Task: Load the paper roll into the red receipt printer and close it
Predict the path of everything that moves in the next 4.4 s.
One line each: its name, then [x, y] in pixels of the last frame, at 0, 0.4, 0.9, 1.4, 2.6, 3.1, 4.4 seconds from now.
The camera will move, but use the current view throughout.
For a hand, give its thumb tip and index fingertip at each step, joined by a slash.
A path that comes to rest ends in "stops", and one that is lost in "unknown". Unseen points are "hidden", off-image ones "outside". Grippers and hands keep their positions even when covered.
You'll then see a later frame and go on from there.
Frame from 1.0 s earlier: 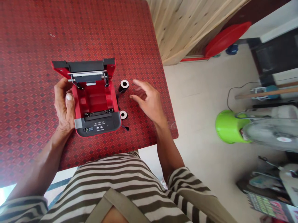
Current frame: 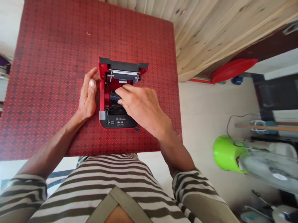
right hand: [122, 97]/[116, 97] [121, 99]/[114, 97] [122, 101]/[110, 99] [123, 110]/[115, 114] [154, 104]/[151, 102] [151, 104]/[150, 104] [126, 98]/[119, 100]

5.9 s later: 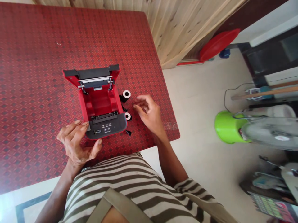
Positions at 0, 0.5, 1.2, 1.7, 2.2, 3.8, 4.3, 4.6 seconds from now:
red receipt printer with black lid: [100, 105] [100, 105] [100, 105] [100, 105] [100, 105] [100, 105] [102, 112] [102, 110]
black paper roll with white end: [127, 116] [133, 120] [99, 107] [100, 108] stops
left hand: [100, 138]/[88, 127] [103, 139]/[88, 127] [102, 139]/[86, 130] [101, 139]/[86, 129] [101, 139]/[87, 130] [86, 141]/[69, 119] [92, 111]/[94, 78] [112, 145]/[107, 113]
right hand: [131, 108]/[133, 102] [132, 125]/[129, 119] [103, 107]/[100, 109] [101, 103]/[101, 108] [100, 122]/[99, 124] [103, 117]/[97, 120] [111, 128]/[101, 129] [109, 130]/[101, 129]

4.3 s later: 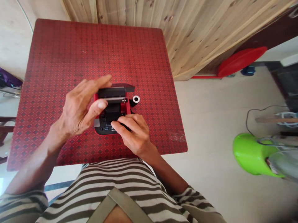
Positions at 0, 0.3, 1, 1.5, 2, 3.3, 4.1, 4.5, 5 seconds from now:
black paper roll with white end: [135, 101] [135, 101] [135, 101] [135, 101] [135, 101] [135, 101] [135, 101] [146, 98] [110, 105]
black paper roll with white end: [113, 110] [113, 110] [113, 110] [113, 110] [113, 110] [151, 122] [135, 125] stops
left hand: [107, 105]/[112, 79] [117, 141]/[118, 111] [99, 139]/[94, 117] [102, 138]/[98, 124] [103, 137]/[97, 122] stops
right hand: [119, 126]/[109, 126] [117, 127]/[110, 125] [142, 124]/[139, 129] [132, 122]/[134, 131] [136, 122]/[137, 132] [146, 127]/[148, 119] [144, 113]/[144, 106] [139, 104]/[139, 92] [111, 104]/[109, 106]

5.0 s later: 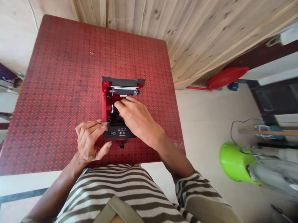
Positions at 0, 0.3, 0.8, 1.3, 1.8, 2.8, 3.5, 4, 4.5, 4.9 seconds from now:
left hand: [110, 141]/[107, 128] [111, 141]/[107, 127] [109, 142]/[107, 129] [119, 111]/[117, 75] [126, 136]/[133, 106] unknown
right hand: [119, 108]/[115, 110] [119, 106]/[116, 110] [126, 122]/[113, 122] [124, 127]/[123, 129] [128, 133]/[124, 133] [145, 117]/[142, 116] [143, 116]/[141, 116] [144, 116]/[141, 116] [118, 107]/[114, 108] [118, 111]/[115, 107]

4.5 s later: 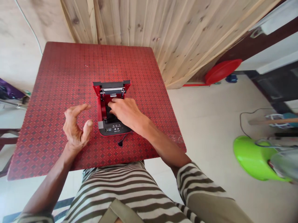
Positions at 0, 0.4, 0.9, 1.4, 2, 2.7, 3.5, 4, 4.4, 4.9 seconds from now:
black paper roll with white end: [111, 108] [112, 110] [137, 95] [132, 98] stops
black paper roll with white end: [135, 128] [135, 128] [135, 128] [135, 128] [142, 123] [111, 110] [111, 109] [114, 111] stops
left hand: [89, 121]/[86, 107] [92, 120]/[90, 109] [92, 118]/[92, 107] [90, 118]/[91, 106] [92, 118]/[92, 107] [91, 119]/[91, 108] [95, 119]/[93, 106] [89, 115]/[90, 99] [115, 96]/[109, 68] [120, 140]/[118, 110]
right hand: [113, 108]/[110, 110] [113, 111]/[110, 108] [133, 95]/[136, 93] [138, 111]/[139, 105] [137, 126]/[135, 120] [117, 109]/[114, 113] [114, 108]/[110, 110] [114, 119]/[115, 123] [122, 121]/[117, 123] [121, 124]/[115, 124]

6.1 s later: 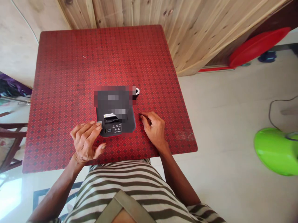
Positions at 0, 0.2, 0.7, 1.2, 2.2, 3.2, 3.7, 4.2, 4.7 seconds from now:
black paper roll with white end: [136, 93] [136, 93] [136, 93] [136, 93] [136, 93] [114, 107] stops
black paper roll with white end: [114, 109] [114, 109] [114, 109] [111, 109] [139, 119] hidden hidden hidden hidden
left hand: [105, 144]/[102, 129] [107, 146]/[101, 128] [107, 142]/[100, 126] [106, 141]/[99, 128] [105, 138]/[97, 124] [108, 139]/[100, 127] [108, 139]/[101, 126] unknown
right hand: [142, 116]/[138, 116] [142, 116]/[139, 116] [143, 114]/[139, 114] [109, 103]/[107, 106] [140, 123]/[140, 111] [117, 107]/[113, 107] [112, 102]/[110, 107] [114, 121]/[109, 121] [121, 122]/[115, 122]

